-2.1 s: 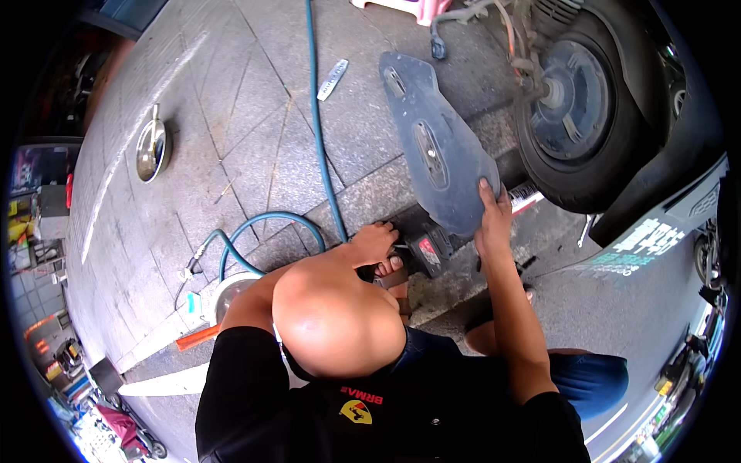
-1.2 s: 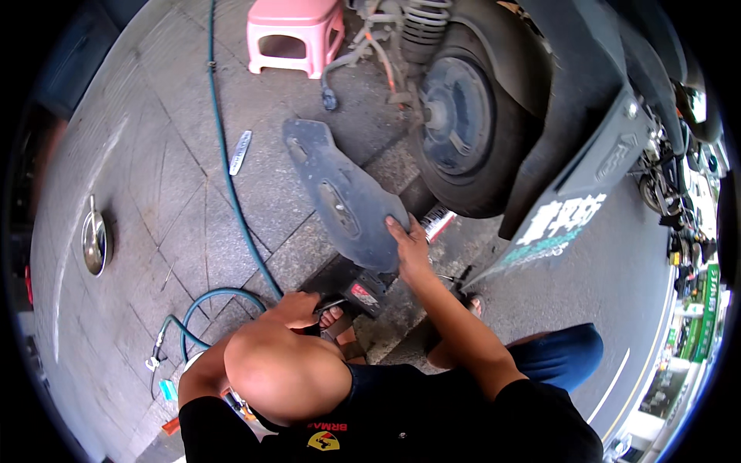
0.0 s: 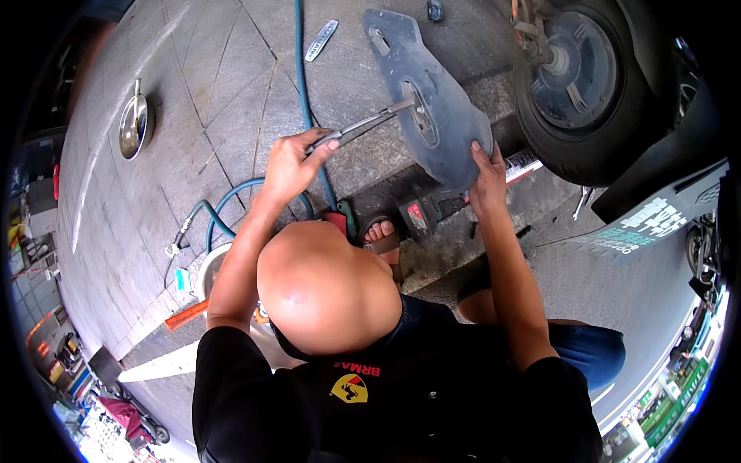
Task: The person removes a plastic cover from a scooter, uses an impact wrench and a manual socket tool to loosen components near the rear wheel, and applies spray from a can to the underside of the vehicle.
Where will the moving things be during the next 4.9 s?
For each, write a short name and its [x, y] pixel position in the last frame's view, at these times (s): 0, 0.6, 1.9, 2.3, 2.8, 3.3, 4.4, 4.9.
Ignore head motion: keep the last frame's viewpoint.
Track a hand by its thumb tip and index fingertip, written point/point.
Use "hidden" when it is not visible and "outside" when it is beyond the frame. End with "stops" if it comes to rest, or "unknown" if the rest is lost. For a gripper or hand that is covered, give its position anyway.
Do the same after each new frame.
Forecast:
grey plastic swingarm cover: [428, 102] [441, 58] [493, 12] [490, 12] [495, 8] [495, 9] [490, 15] [497, 61]
metal socket extension bar: [361, 124] [376, 90] [414, 12] [422, 13] [438, 7] stops
left hand: [335, 144]/[328, 135] [342, 104]/[342, 113] [374, 19]/[376, 2] [390, 16]/[384, 6] [423, 8]/[409, 1] [423, 10]/[419, 7] [423, 20]/[410, 11] [434, 8]/outside
right hand: [475, 144]/[473, 129] [473, 120]/[476, 116] [502, 78]/[508, 79] [499, 74]/[504, 76] [508, 70]/[510, 68] [506, 69]/[510, 69] [502, 82]/[509, 82] [514, 79]/[533, 74]

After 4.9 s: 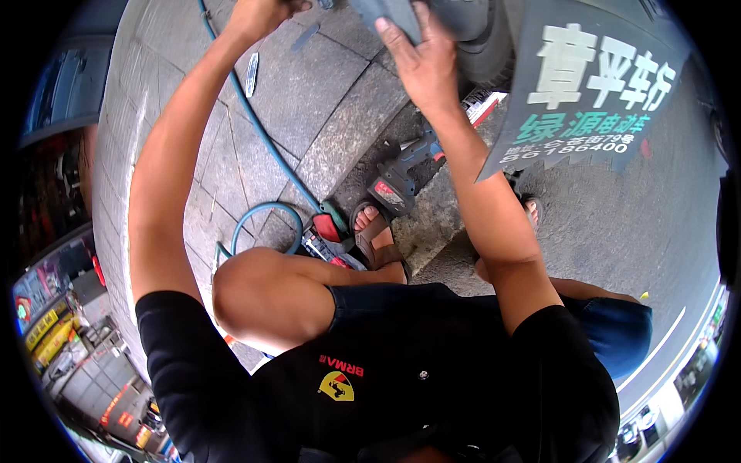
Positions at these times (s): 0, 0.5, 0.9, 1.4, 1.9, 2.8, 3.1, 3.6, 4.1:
grey plastic swingarm cover: [382, 14] [375, 0] outside hidden hidden outside stops
metal socket extension bar: [307, 3] [310, 2] [313, 1] [332, 224] [281, 246] [246, 348] [294, 290] [343, 233] [287, 314]
cordless impact wrench: [411, 171] [411, 171] [411, 171] [403, 167] [434, 172] [518, 144] [519, 138] hidden hidden
green-handled screwdriver: [336, 216] [336, 216] [336, 216] [336, 216] [336, 216] [336, 216] [336, 216] [333, 221] [277, 266]
left hand: [302, 4]/outside outside [315, 16]/[304, 16] [325, 234]/[319, 231] [322, 281]/[318, 266] [308, 282]/[315, 249] [334, 264]/[327, 245] [349, 230]/[342, 237] [292, 272]/[283, 278]
right hand: [381, 23]/[414, 5] [392, 14]/[425, 0] [388, 28]/[426, 16] [426, 177]/[415, 156] [462, 174]/[445, 153] [522, 147]/[525, 136] [520, 147]/[521, 136] [519, 144]/[522, 137] [527, 144]/[528, 134]

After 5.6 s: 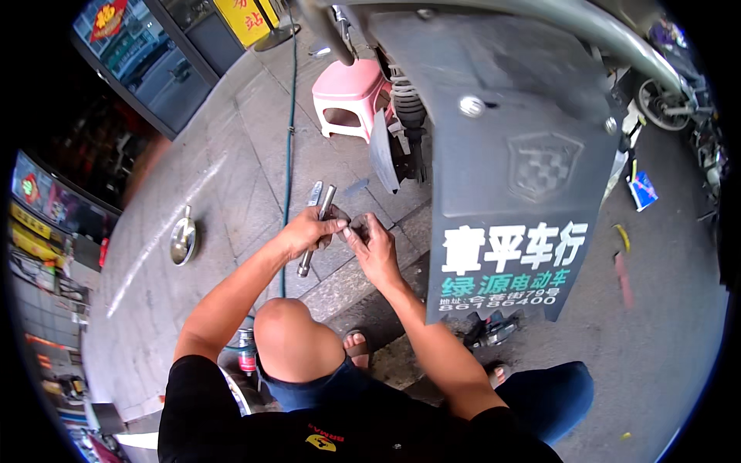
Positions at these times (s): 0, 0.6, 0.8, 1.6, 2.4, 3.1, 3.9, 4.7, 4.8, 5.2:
grey plastic swingarm cover: [383, 150] [383, 150] [383, 150] [383, 150] [383, 150] [425, 145] [425, 143] [411, 143] stops
metal socket extension bar: [316, 231] [348, 247] [363, 245] [352, 247] [350, 193] [328, 163] [356, 127] [365, 117] [363, 115] [358, 110]
left hand: [347, 221]/[346, 223] [358, 261]/[340, 257] [361, 260]/[351, 260] [369, 248]/[379, 251] [326, 210]/[331, 210] [307, 185]/[312, 185] [342, 138]/[349, 139] [352, 121]/[358, 123] [351, 118]/[356, 120] [344, 112]/[347, 111]
right hand: [349, 230]/[357, 225] [361, 253]/[362, 246] [377, 243]/[377, 241] [366, 212]/[369, 212] [353, 173]/[363, 167] [431, 202]/[456, 187] [424, 223]/[452, 206] stops

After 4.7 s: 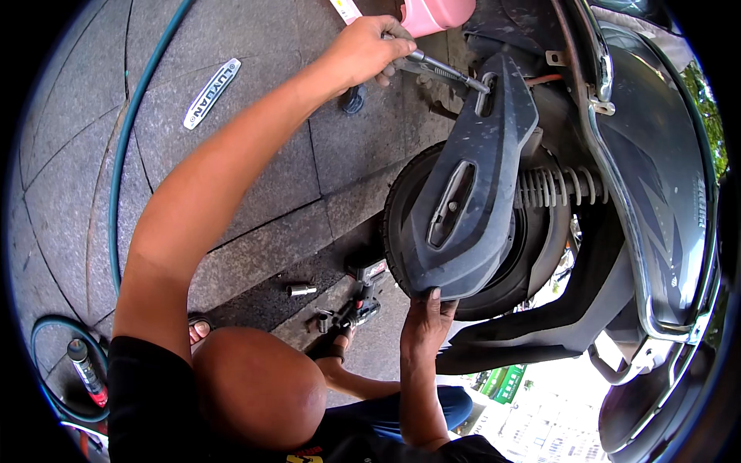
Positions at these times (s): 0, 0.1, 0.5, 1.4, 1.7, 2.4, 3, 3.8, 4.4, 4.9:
grey plastic swingarm cover: [472, 189] [473, 188] [472, 189] [472, 200] [511, 151] stops
metal socket extension bar: [440, 67] [443, 64] [458, 63] hidden hidden [462, 56] [464, 57] [450, 37] [418, 28] [428, 38]
cordless impact wrench: [365, 294] [365, 294] [365, 294] [365, 294] [360, 290] [346, 293] [265, 229] [270, 246] [262, 226] [194, 122]
left hand: [415, 45]/[409, 48] [421, 43]/[415, 44] [438, 35]/[433, 31] [459, 43]/[454, 28] [451, 29]/[453, 18] [438, 28]/[446, 21] [449, 34]/[456, 26] [445, 33]/[461, 20] [243, 230]/[258, 225] [195, 112]/[189, 93]
right hand: [441, 291]/[451, 273] [440, 291]/[451, 273] [440, 291]/[453, 272] [422, 295]/[427, 281] [366, 295]/[373, 298] [337, 298]/[350, 294] [273, 235]/[266, 237] [458, 30]/[444, 22] [452, 32]/[441, 32] [450, 38]/[442, 40]

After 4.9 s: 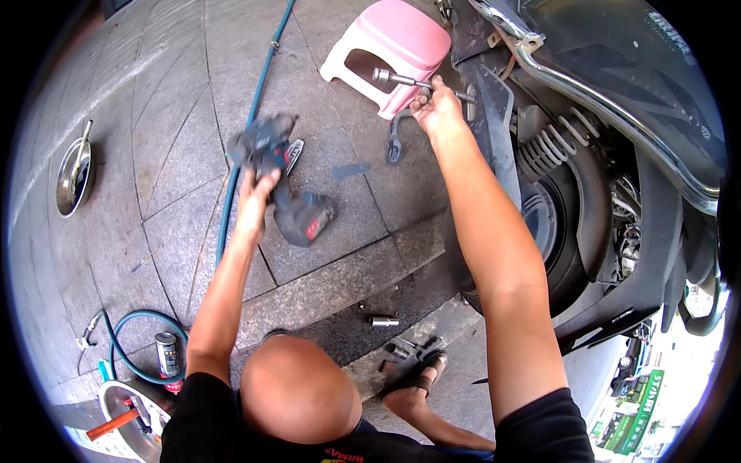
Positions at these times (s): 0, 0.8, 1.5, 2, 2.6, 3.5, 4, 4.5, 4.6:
cordless impact wrench: [278, 179] [319, 141] [316, 143] [309, 195] [309, 122] [312, 108] [324, 105] [324, 110] [322, 111]
left hand: [277, 172]/[272, 164] [350, 128]/[309, 127] [319, 125]/[322, 112] [317, 167]/[322, 166] [325, 95]/[329, 99] [333, 79]/[337, 84] [345, 77]/[347, 82] stops
right hand: [438, 77]/[430, 81] [437, 79]/[430, 84] [434, 76]/[425, 83] [436, 76]/[427, 83] [435, 78]/[428, 84] [445, 76]/[433, 83] stops

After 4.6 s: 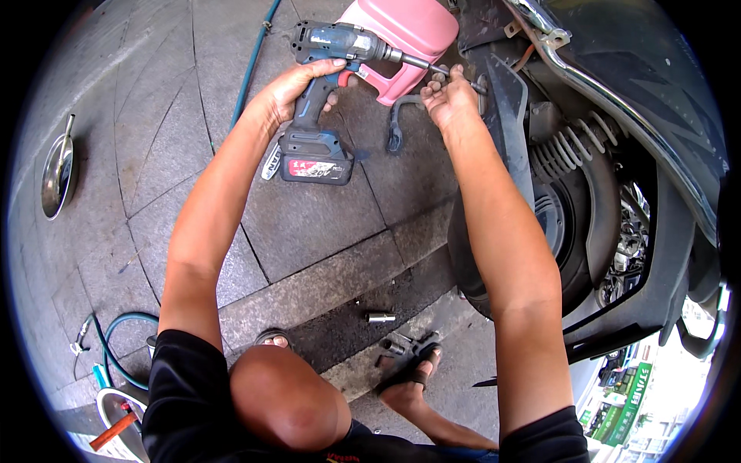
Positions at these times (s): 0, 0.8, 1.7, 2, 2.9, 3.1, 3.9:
metal socket extension bar: [433, 68] [414, 197] [420, 190] [422, 182] [419, 184] [418, 185] [302, 278]
cordless impact wrench: [320, 96] [279, 253] [283, 262] [279, 246] [286, 236] [285, 233] [231, 295]
left hand: [346, 62]/[351, 69] [299, 212]/[309, 203] [300, 200]/[307, 189] [302, 182]/[308, 173] [307, 187]/[313, 181] [304, 191]/[310, 185] [231, 283]/[235, 283]
right hand: [461, 66]/[445, 71] [444, 182]/[425, 186] [449, 173]/[431, 175] [451, 167]/[436, 171] [449, 170]/[427, 170] [446, 172]/[425, 171] [318, 274]/[309, 278]

